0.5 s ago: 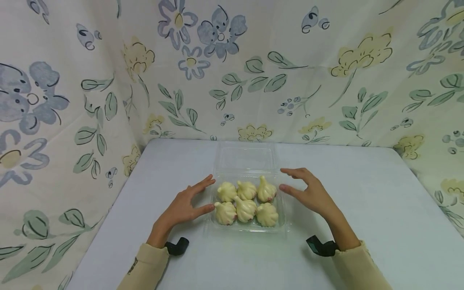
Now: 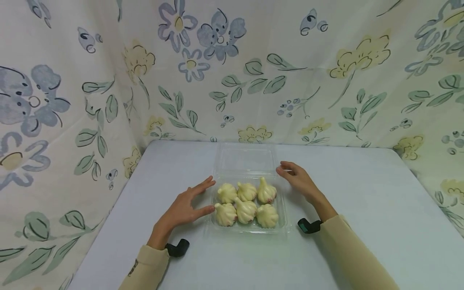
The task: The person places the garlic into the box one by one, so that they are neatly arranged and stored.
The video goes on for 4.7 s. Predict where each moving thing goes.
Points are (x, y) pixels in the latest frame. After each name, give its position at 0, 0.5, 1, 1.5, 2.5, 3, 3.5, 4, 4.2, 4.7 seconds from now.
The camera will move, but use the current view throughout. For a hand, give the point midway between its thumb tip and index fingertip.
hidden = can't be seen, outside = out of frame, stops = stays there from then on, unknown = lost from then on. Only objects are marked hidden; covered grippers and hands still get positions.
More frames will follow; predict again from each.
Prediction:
left hand: (214, 196) (214, 196) (214, 196) (214, 196) (214, 196) (212, 194) (210, 192) (207, 201) (208, 214) (207, 225)
right hand: (279, 166) (274, 159) (274, 155) (277, 154) (285, 180) (287, 191) (288, 197) (288, 204) (286, 209) (288, 220)

